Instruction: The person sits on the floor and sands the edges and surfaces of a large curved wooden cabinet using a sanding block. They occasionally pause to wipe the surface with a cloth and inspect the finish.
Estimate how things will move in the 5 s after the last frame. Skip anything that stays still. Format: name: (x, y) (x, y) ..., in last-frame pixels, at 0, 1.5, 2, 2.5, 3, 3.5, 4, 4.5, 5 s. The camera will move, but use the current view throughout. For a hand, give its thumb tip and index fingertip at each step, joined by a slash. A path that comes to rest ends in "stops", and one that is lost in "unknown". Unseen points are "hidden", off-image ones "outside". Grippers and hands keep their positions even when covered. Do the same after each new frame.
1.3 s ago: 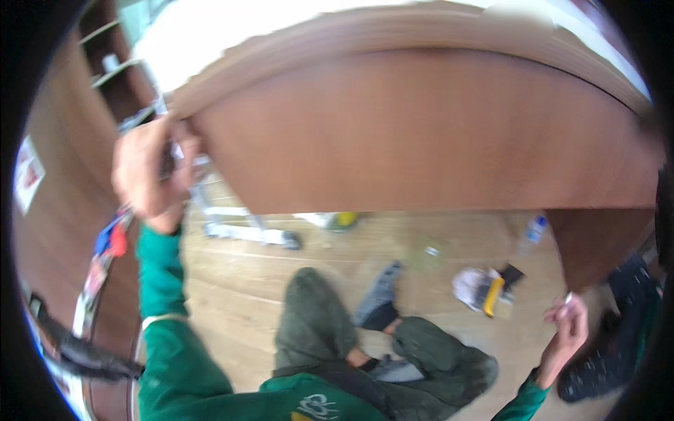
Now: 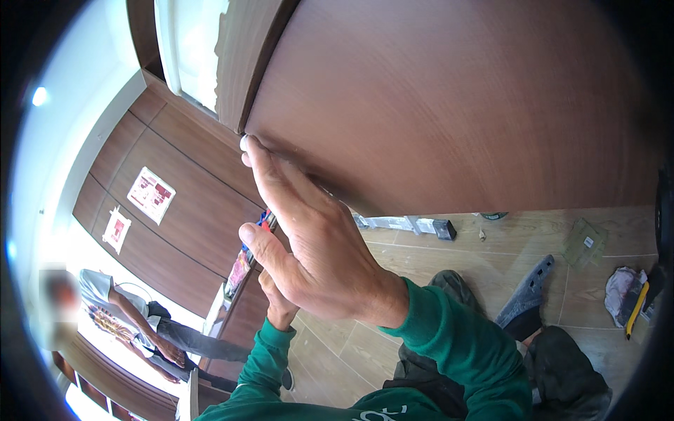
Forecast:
left hand: (310, 269)/(297, 259) (323, 270)/(308, 257) (331, 275)/(313, 256) (327, 279)/(315, 267) (330, 279)/(315, 264) (327, 283)/(311, 265) (322, 293)/(306, 278) (325, 296)/(312, 284) (331, 301)/(311, 280)
right hand: (244, 238)/(258, 141) (249, 218)/(267, 122) (249, 211)/(265, 120) (259, 239)/(269, 147) (228, 237)/(263, 136) (211, 236)/(255, 139) (191, 257)/(228, 169) (230, 285)/(199, 222) (229, 282)/(195, 224)

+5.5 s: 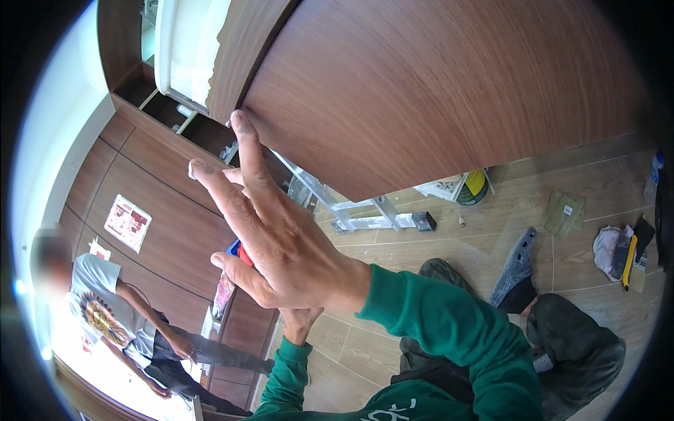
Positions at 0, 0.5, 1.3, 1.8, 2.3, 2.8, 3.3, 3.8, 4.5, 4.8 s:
small black scraper: hidden hidden (218, 247) (164, 147) (171, 120) (171, 132) (164, 165) (171, 164) (185, 170) (188, 167)
left hand: (326, 294)/(299, 272) (325, 276)/(302, 255) (227, 228)/(224, 227) (193, 113)/(186, 128) (215, 94)/(191, 121) (221, 119)/(190, 132) (199, 126)/(174, 137) (202, 122)/(176, 133) (218, 129)/(193, 137) (224, 123)/(195, 133)
right hand: (216, 252)/(200, 158) (230, 228)/(220, 140) (326, 273)/(311, 228) (511, 262)/(510, 249) (523, 264)/(522, 252) (528, 261)/(528, 249) stops

